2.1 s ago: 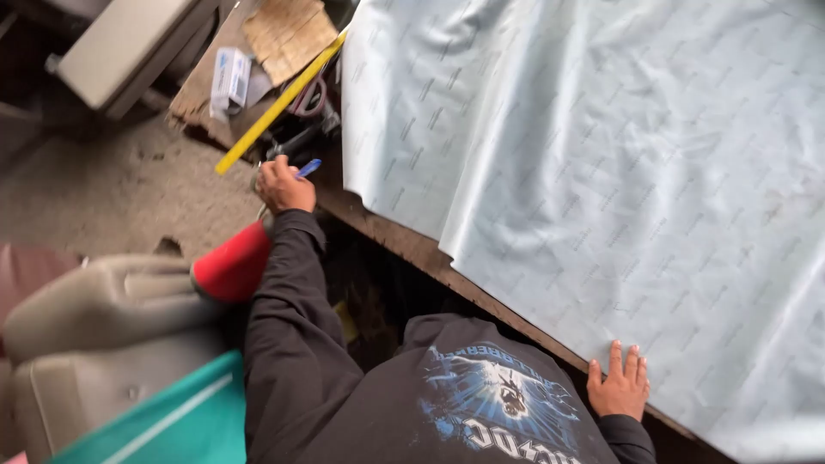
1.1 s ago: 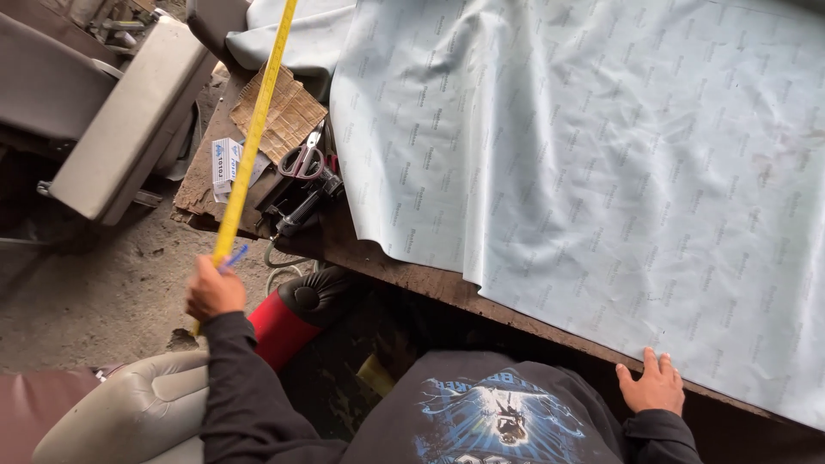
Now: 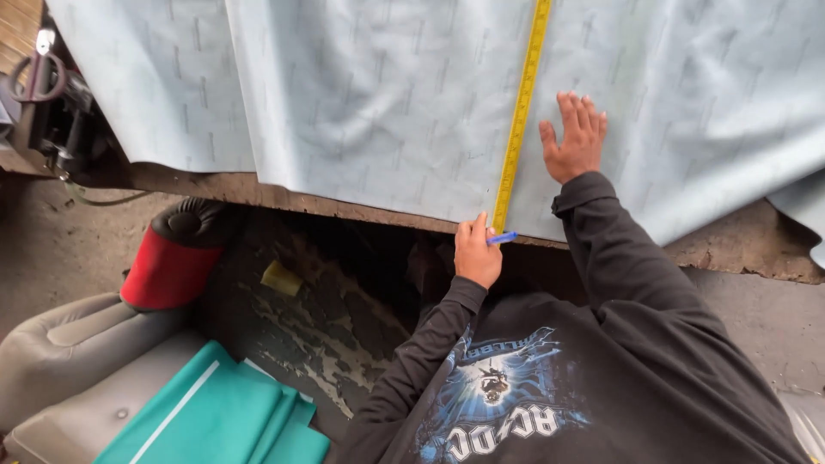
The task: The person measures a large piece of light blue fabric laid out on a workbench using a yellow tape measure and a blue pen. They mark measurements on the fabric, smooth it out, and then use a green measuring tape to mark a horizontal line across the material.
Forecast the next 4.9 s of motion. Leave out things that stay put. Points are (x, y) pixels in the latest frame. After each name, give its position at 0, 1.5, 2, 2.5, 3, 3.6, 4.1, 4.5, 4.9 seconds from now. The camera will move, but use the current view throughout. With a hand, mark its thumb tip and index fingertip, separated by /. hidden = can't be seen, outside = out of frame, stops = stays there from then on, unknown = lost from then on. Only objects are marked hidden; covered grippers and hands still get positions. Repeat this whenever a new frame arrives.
long yellow ruler: (522, 110) (509, 146) (509, 147) (514, 126) (513, 126) (512, 125) (512, 124) (512, 123) (511, 133)
blue pen: (500, 238) (476, 269) stops
left hand: (488, 229)/(485, 215) (478, 259)/(475, 236) stops
right hand: (543, 122)/(559, 94) (518, 117)/(528, 81) stops

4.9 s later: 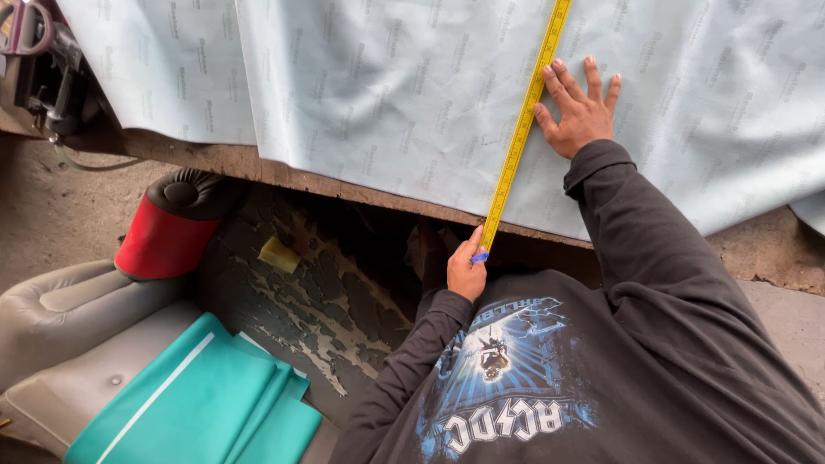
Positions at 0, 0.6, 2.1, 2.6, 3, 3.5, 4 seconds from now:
long yellow ruler: (525, 122) (519, 142) (520, 138) (520, 137) (523, 130) (533, 91) (539, 73)
blue pen: (478, 258) (480, 257) (482, 252) (486, 240) (500, 226) (509, 212) (509, 213)
left hand: (479, 250)/(479, 226) (480, 250)/(480, 226) (482, 249)/(480, 225) (484, 246)/(476, 227) (489, 229)/(489, 206) (493, 210)/(501, 188) (497, 212)/(501, 188)
right hand: (535, 106)/(546, 66) (526, 117)/(544, 66) (528, 114)/(546, 63) (528, 114)/(545, 63) (528, 113)/(546, 62) (528, 111)/(545, 58) (555, 97)/(580, 53)

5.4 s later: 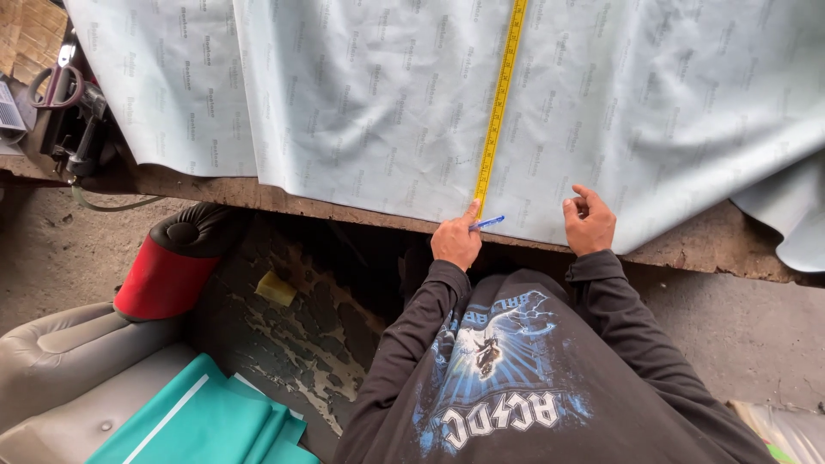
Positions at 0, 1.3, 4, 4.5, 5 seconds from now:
long yellow ruler: (498, 110) (505, 74) (494, 153) (510, 124) (510, 124)
blue pen: (487, 223) (484, 225) (465, 253) (407, 235) (418, 101)
left hand: (475, 225)/(478, 199) (469, 222)/(473, 198) (465, 249)/(461, 238) (418, 217)/(423, 216) (437, 70)/(441, 79)
right hand: (568, 201)/(575, 186) outside unknown

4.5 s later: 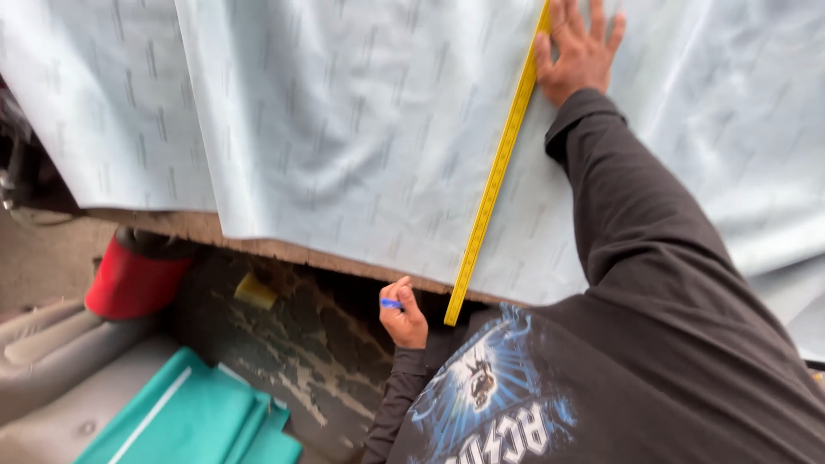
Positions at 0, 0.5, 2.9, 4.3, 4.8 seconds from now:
blue pen: (391, 304) (408, 172) hidden (455, 258) (431, 327)
left hand: (403, 288)/(409, 279) (433, 140)/(437, 141) outside (457, 285)/(460, 269) (436, 321)/(433, 314)

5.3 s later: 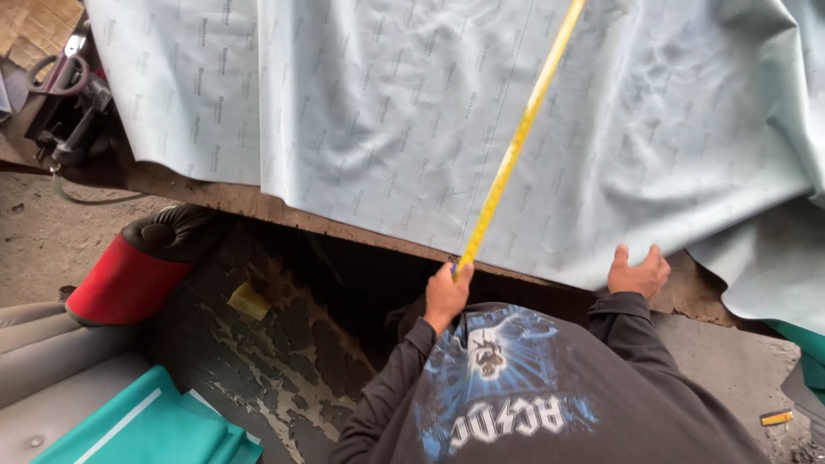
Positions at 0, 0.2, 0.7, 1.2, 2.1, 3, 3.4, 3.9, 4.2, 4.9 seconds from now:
long yellow ruler: (521, 133) (481, 136) (313, 240) (289, 262) (403, 172) (391, 94) (416, 117) (441, 237) (434, 233) outside
blue pen: (455, 269) (427, 277) (363, 337) (382, 330) (415, 317) (369, 263) (334, 215) (100, 80) (131, 95) (203, 130)
large light blue fabric sheet: (483, 122) (483, 122) (551, 142) (581, 135) hidden (479, 98) (479, 98) (350, 48) (355, 33) (370, 81)
left hand: (472, 267)/(458, 282) (453, 278)/(433, 290) (378, 317)/(376, 338) (397, 322)/(406, 336) (430, 297)/(427, 316) (372, 255)/(376, 263) (337, 206)/(346, 211) (108, 76)/(125, 87) (84, 66)/(123, 86) (218, 138)/(210, 118)
right hand: (625, 245)/(656, 246) (661, 260)/(684, 278) (705, 210)/(709, 242) (716, 213)/(717, 223) unknown

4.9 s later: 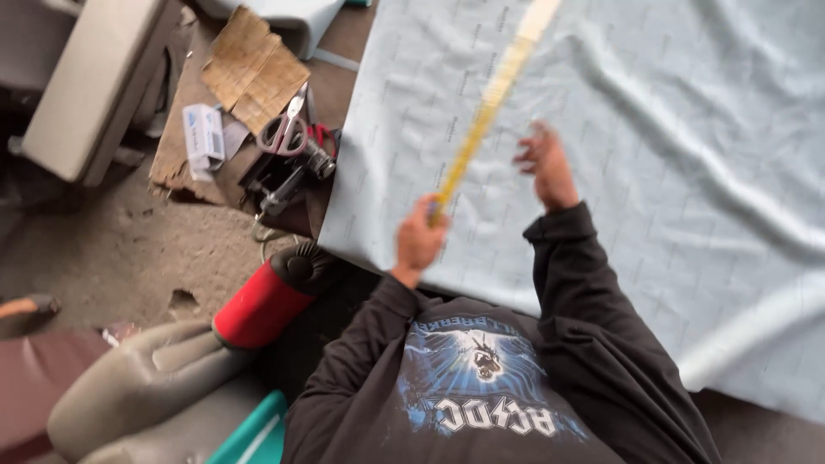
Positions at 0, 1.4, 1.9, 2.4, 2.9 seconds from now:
long yellow ruler: (491, 103) (281, 45) stops
blue pen: (432, 209) (365, 178) (365, 197) stops
large light blue fabric sheet: (599, 174) (615, 176) (638, 180) (671, 199) (652, 132)
black retractable tape measure: (333, 138) (333, 138) (333, 138) (363, 123) (443, 70)
left hand: (444, 218)/(436, 196) (370, 180)/(369, 190) (378, 160)/(365, 128) (374, 137)/(367, 129) (470, 48)/(449, 64)
right hand: (542, 135)/(541, 126) (766, 337)/(761, 343) (451, 262)/(493, 229) (554, 256)/(563, 256) (536, 317)/(535, 324)

